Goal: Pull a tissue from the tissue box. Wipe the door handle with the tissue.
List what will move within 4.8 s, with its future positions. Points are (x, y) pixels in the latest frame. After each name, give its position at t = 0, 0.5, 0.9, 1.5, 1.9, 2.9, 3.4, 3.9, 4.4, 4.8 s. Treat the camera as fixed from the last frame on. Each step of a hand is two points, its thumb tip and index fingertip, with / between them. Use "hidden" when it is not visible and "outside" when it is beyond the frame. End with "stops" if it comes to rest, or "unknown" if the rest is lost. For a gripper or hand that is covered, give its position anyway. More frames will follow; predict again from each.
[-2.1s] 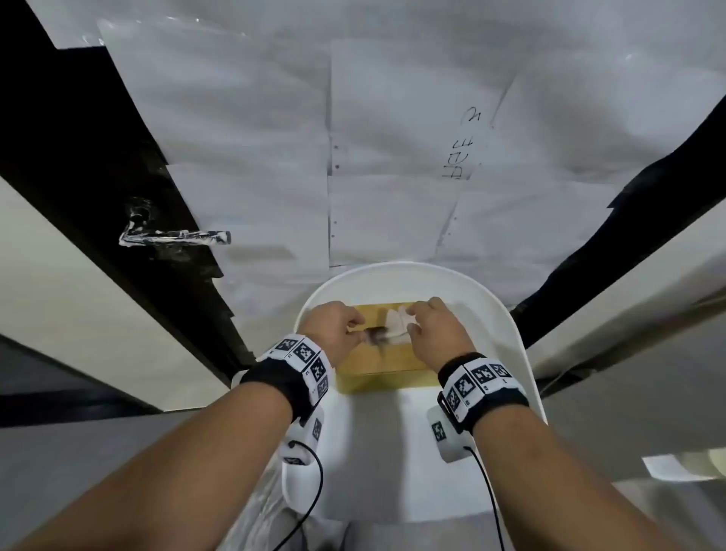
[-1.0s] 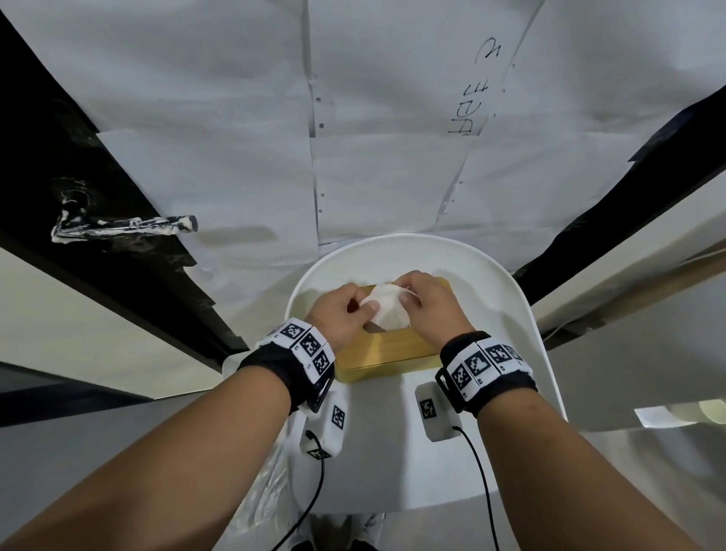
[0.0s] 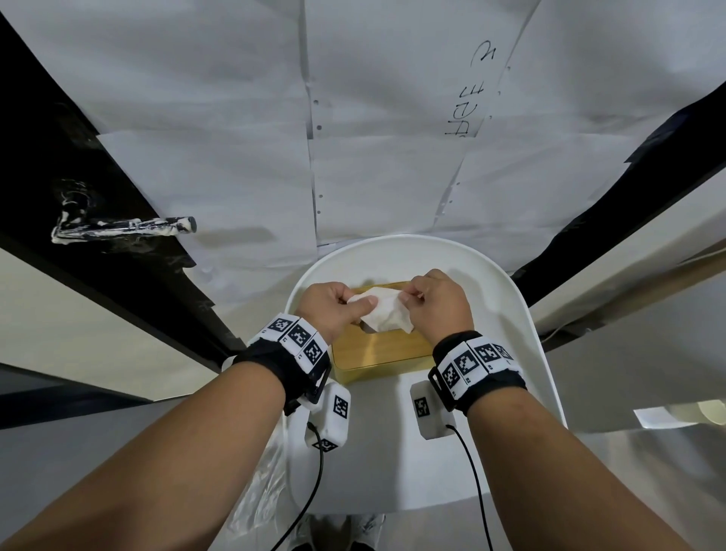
white tissue: (385, 309) (377, 311) (377, 307) (372, 308) (367, 319) (319, 302) (203, 308) (153, 284) (138, 216) (154, 230)
left hand: (375, 298)/(357, 308) (367, 305)/(351, 296) (367, 296)/(353, 299) (351, 279)/(346, 288) (333, 267)/(334, 298) (283, 279)/(298, 261) (176, 275)/(179, 281) (107, 258)/(108, 244) outside outside
right hand: (408, 296)/(402, 300) (395, 298)/(388, 287) (411, 301)/(398, 302) (424, 289)/(409, 272) (405, 286)/(401, 281) (339, 278)/(332, 290) (213, 297)/(206, 293) (175, 259)/(169, 238) (159, 221)/(133, 202) (176, 238)/(171, 232)

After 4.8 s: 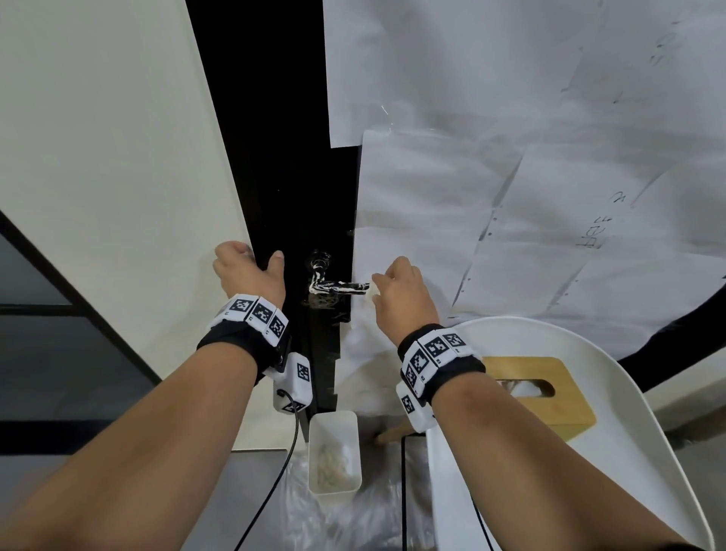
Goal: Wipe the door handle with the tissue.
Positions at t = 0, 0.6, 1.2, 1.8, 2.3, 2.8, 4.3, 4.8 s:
white tissue: (372, 291) (372, 290) (376, 288) (373, 301) (375, 303) (378, 302) (393, 291) (379, 291)
right hand: (387, 298)/(382, 293) (391, 298)/(382, 292) (392, 296)/(380, 287) (398, 298)/(385, 289) (402, 301)/(389, 293) (402, 297)/(391, 290) (405, 296)/(400, 288) (397, 294)/(382, 283)

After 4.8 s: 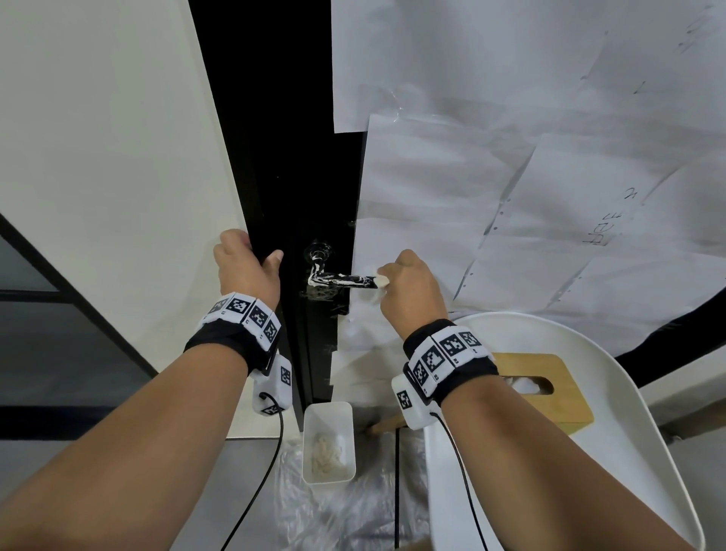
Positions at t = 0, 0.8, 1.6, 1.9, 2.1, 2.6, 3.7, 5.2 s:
white tissue: (380, 285) (375, 291) (377, 286) (366, 292) (366, 293) (381, 318) (378, 301) (371, 289)
right hand: (399, 288)/(383, 276) (395, 298)/(380, 290) (396, 295)/(384, 289) (382, 292)/(365, 279) (385, 297)/(366, 282) (406, 314)/(387, 305) (388, 309)/(387, 311) (390, 295)/(376, 290)

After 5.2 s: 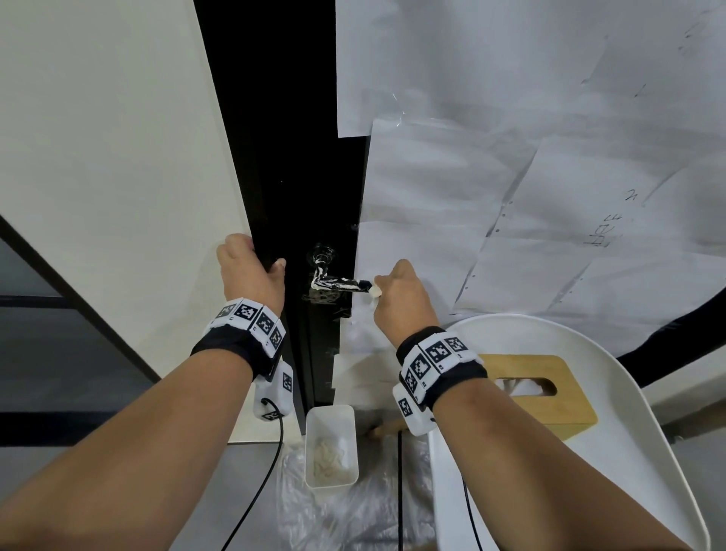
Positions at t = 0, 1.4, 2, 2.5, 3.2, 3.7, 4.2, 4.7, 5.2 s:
white tissue: (374, 292) (331, 288) (344, 271) (344, 280) (366, 267) (368, 280) (371, 287) (373, 288) (382, 294)
left hand: (280, 262)/(255, 249) (320, 288)/(314, 291) (329, 266)/(333, 247) (343, 255)/(338, 261) (349, 254)/(343, 260) (354, 260)/(359, 256) (362, 269)/(352, 270) (361, 272)/(365, 265) (369, 289)/(367, 289)
right hand: (393, 298)/(379, 293) (344, 271)/(351, 281) (362, 269)/(371, 289) (389, 257)/(396, 250) (381, 265)/(381, 264) (395, 257)/(386, 251) (401, 265)/(390, 253) (401, 293)/(380, 281) (410, 291)/(398, 287)

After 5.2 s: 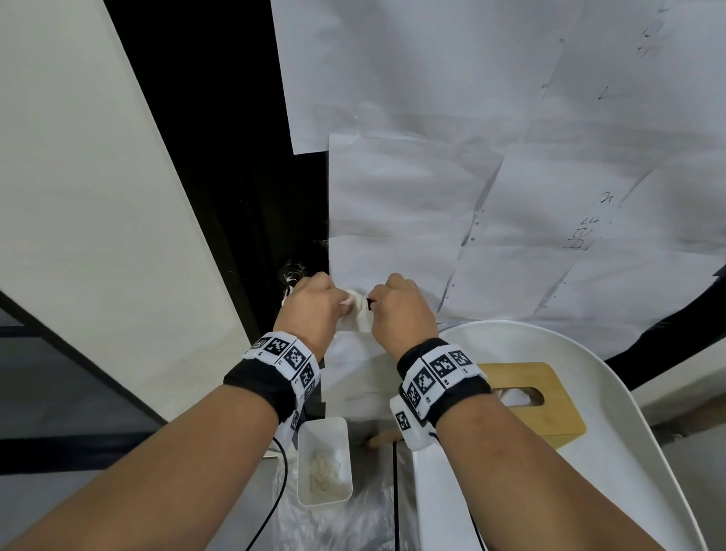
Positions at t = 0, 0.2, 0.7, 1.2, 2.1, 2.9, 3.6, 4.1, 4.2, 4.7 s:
white tissue: (356, 310) (354, 310) (355, 312) (346, 310) (334, 349) (332, 320) (349, 305) (339, 306) (342, 304) (335, 307)
left hand: (343, 305)/(340, 305) (335, 310)/(343, 301) (340, 317)/(338, 315) (336, 309)/(341, 304) (321, 333)/(323, 330) (338, 313)/(333, 312) (341, 307)/(338, 300) (315, 316)/(326, 306) (318, 317)/(330, 308) (312, 308)/(323, 309)
right hand: (385, 307)/(373, 302) (384, 305)/(375, 303) (377, 302)/(375, 301) (370, 302)/(370, 302) (373, 306)/(369, 306) (376, 307)/(371, 304) (380, 314)/(368, 304) (375, 307)/(370, 307) stops

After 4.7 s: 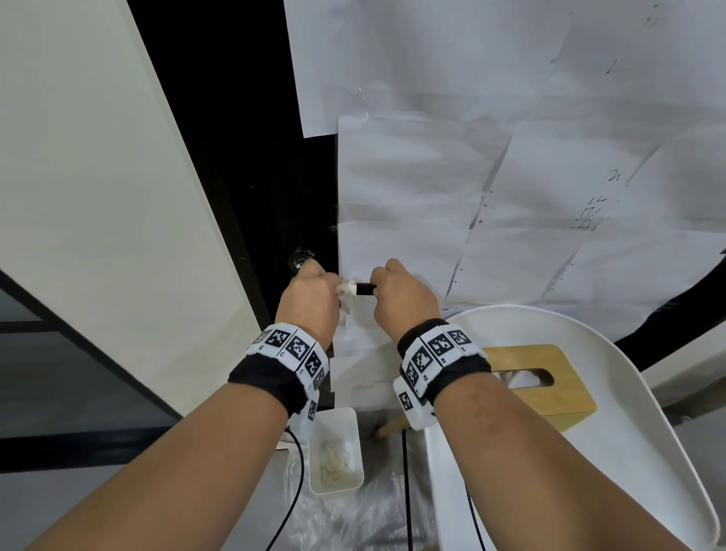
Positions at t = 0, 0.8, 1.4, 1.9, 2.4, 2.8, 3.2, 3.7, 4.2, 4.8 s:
white tissue: (346, 292) (349, 292) (345, 293) (313, 296) (317, 288) (312, 292) (307, 291) (308, 301) (304, 295) (312, 289)
left hand: (323, 294)/(334, 295) (338, 293)/(338, 294) (327, 310)/(331, 299) (298, 295)/(309, 280) (321, 293)/(315, 288) (311, 293)/(313, 284) (304, 282)/(303, 276) (296, 279)/(298, 276) (283, 271)/(299, 271) (302, 272)/(304, 272)
right hand: (386, 290)/(379, 289) (372, 291)/(364, 286) stops

